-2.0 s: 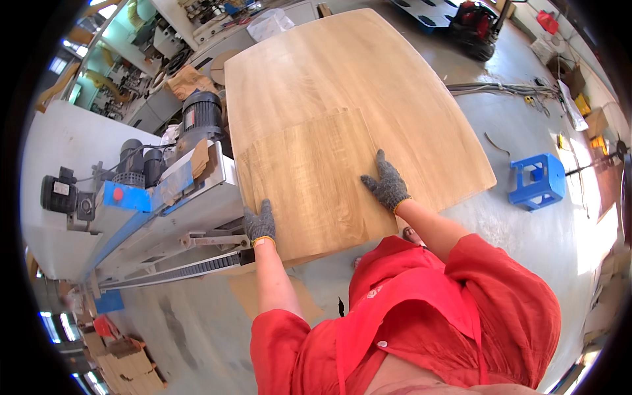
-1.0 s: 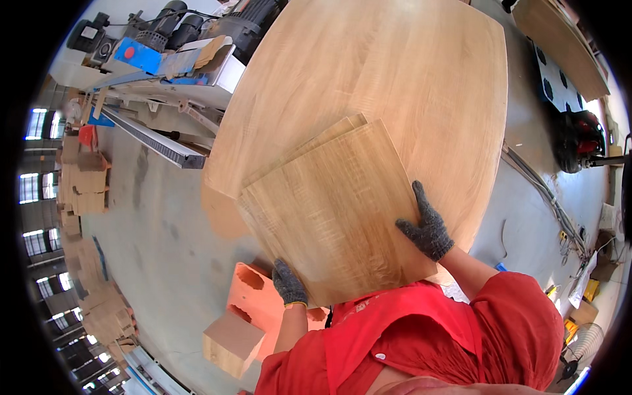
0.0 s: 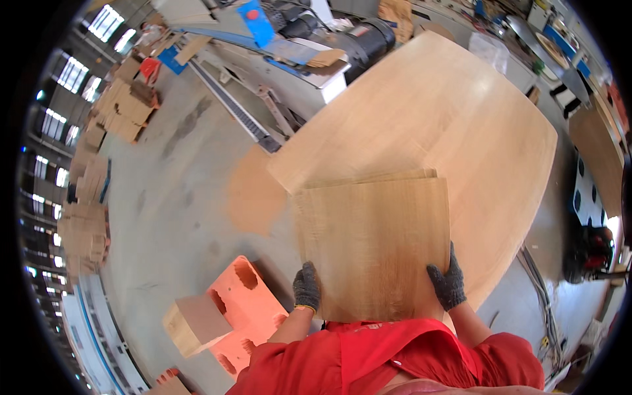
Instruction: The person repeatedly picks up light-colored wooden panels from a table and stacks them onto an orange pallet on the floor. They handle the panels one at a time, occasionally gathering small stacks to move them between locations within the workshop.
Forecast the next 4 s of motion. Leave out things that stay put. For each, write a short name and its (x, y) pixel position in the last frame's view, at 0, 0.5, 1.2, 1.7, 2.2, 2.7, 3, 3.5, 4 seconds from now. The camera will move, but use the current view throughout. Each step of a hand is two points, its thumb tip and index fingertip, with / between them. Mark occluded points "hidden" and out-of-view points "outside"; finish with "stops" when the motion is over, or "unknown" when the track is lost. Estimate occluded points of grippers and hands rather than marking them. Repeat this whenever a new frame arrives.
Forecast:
small stack of light wooden panels: (372, 247) (366, 251) (364, 249) (335, 265) (235, 265) (193, 234) (179, 203) (162, 179) (157, 151)
left hand: (306, 265)/(314, 271) (303, 268)/(309, 276) (303, 262)/(308, 267) (287, 284)/(288, 284) (227, 310)/(231, 306) (195, 286)/(203, 282) (183, 254)/(193, 251) (157, 219)/(164, 223) (149, 185)/(156, 190)
right hand: (430, 267)/(449, 242) (424, 272)/(441, 247) (417, 243)/(418, 233) (380, 255)/(385, 245) (259, 242)/(265, 227) (195, 209)/(201, 193) (179, 173)/(185, 163) (166, 153)/(174, 148) (161, 128)/(166, 125)

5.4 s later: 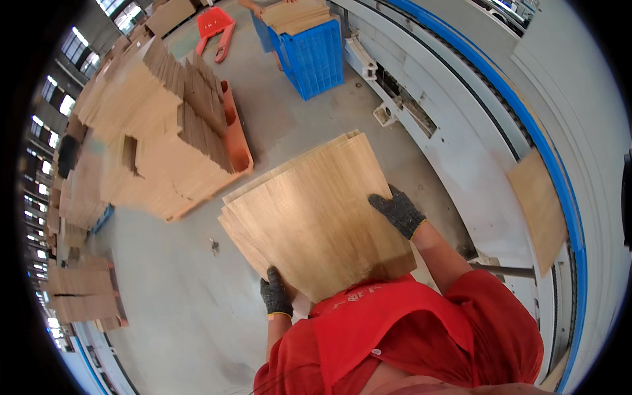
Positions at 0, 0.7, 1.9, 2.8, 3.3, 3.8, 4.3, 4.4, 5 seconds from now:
small stack of light wooden panels: (316, 215) (288, 140) (273, 133) (269, 114) (270, 122) (300, 169) (349, 290) (362, 299) (411, 364)
left hand: (271, 269)/(274, 266) (250, 193)/(253, 200) (235, 162)/(240, 182) (237, 162)/(240, 178) (246, 168)/(248, 184) (331, 226)/(335, 239) (422, 301)/(418, 303) (423, 300)/(424, 302) (455, 327)/(458, 322)
right hand: (371, 199)/(373, 185) (330, 113)/(334, 109) unknown

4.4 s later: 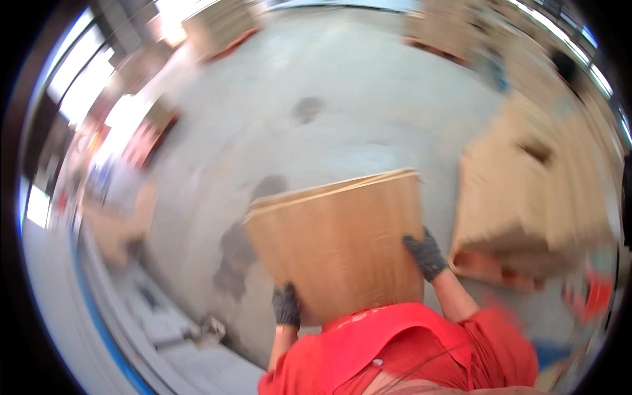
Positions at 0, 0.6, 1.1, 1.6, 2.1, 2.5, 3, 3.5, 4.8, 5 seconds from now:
small stack of light wooden panels: (341, 247) (252, 227) (184, 194) (159, 193) (137, 186) (125, 185) (123, 181) (128, 182) (157, 121) (162, 117)
left hand: (292, 285)/(287, 282) (244, 281)/(243, 284) (181, 241)/(184, 250) (153, 229)/(157, 236) (127, 213)/(131, 218) (107, 196)/(107, 201) (102, 182)/(103, 184) (113, 186)/(115, 185) (150, 116)/(152, 121) (156, 111)/(158, 116)
right hand: (404, 238)/(408, 227) (280, 178)/(282, 172) (199, 152)/(204, 151) (169, 158)/(174, 158) (148, 157)/(152, 157) (140, 163)/(145, 161) (139, 159)/(145, 164) (138, 160)/(143, 165) (156, 128)/(161, 132) (159, 125)/(164, 130)

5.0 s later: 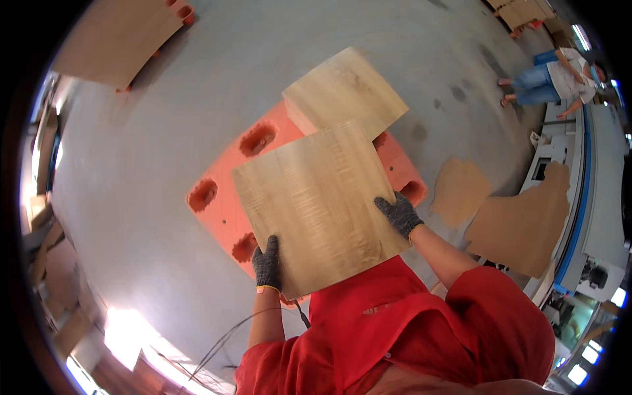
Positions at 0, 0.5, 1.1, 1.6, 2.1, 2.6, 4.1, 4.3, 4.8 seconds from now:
small stack of light wooden panels: (319, 207) (348, 101) (352, 79) (343, 98) (340, 97) (347, 90) (348, 78) (348, 91) (343, 90)
left hand: (271, 237)/(274, 239) (284, 157)/(281, 169) (303, 162)/(291, 175) (328, 187)/(314, 190) (345, 92)/(325, 77) (343, 83)/(323, 74) (274, 108)/(261, 106) (265, 134)/(266, 139) (262, 127)/(264, 128)
right hand: (376, 200)/(379, 192) (374, 119)/(382, 113) (371, 117)/(380, 98) (387, 135)/(399, 117) (385, 122)/(400, 107) (388, 123)/(401, 105) (410, 145)/(425, 136) (420, 145)/(430, 144) (416, 134)/(416, 140)

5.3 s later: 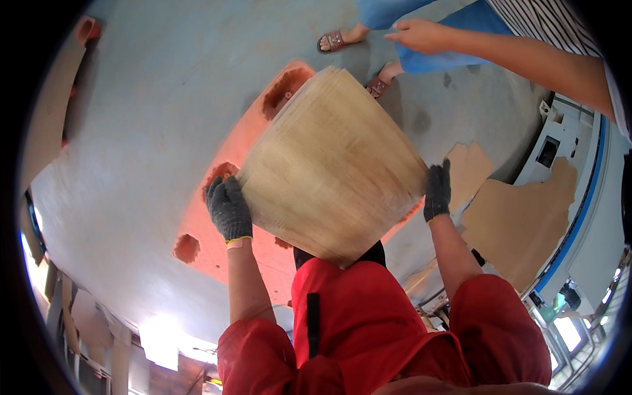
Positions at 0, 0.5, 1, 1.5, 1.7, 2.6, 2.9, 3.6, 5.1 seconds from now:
small stack of light wooden panels: (333, 170) (357, 162) (379, 149) (415, 162) (415, 162) hidden hidden hidden hidden
small stack of light wooden panels: hidden hidden hidden hidden hidden (491, 302) (491, 302) (485, 309) (465, 302)
left hand: (234, 178)/(230, 179) (276, 151)/(261, 140) (243, 125)/(235, 111) (293, 202)/(306, 149) (317, 187)/(316, 141) (496, 195)/(498, 182) (503, 288)/(511, 282) (486, 300)/(498, 294) (509, 283)/(505, 275)
right hand: (436, 169)/(439, 164) (402, 206)/(378, 194) (337, 205)/(333, 202) (353, 231)/(360, 216) (385, 270)/(386, 263) (437, 305)/(431, 306) (461, 316)/(456, 322) (446, 320)/(443, 324) (430, 329)/(425, 332)

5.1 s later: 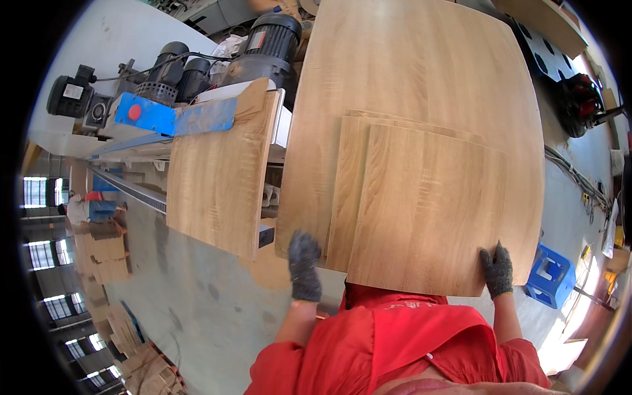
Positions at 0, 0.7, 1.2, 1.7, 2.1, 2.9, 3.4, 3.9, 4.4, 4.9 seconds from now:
small stack of light wooden panels: (415, 202) (463, 225) (463, 225) (463, 225) (463, 225) (463, 225) (441, 229) (414, 281) (422, 343) (482, 273)
single light wooden panel: (219, 178) (259, 195) (352, 220) (345, 227) (326, 216) (411, 200) (421, 220) (413, 271) (426, 297) (481, 263)
left hand: (298, 241)/(304, 233) (319, 241)/(331, 244) (287, 284)/(293, 270) (273, 284)/(278, 276) (261, 270)/(261, 266) (328, 209)/(301, 195) (355, 236)/(323, 229) (352, 293)/(348, 289) (367, 316)/(343, 303) (432, 309)/(387, 286)
right hand: (484, 252)/(500, 236) (323, 184)/(322, 174) (429, 215)/(422, 205) (418, 226)/(415, 216) (397, 221)/(395, 217) (484, 218)/(505, 203) (463, 188)/(472, 159) (456, 223)/(447, 205) (509, 243)/(510, 219) (543, 174)/(535, 168)

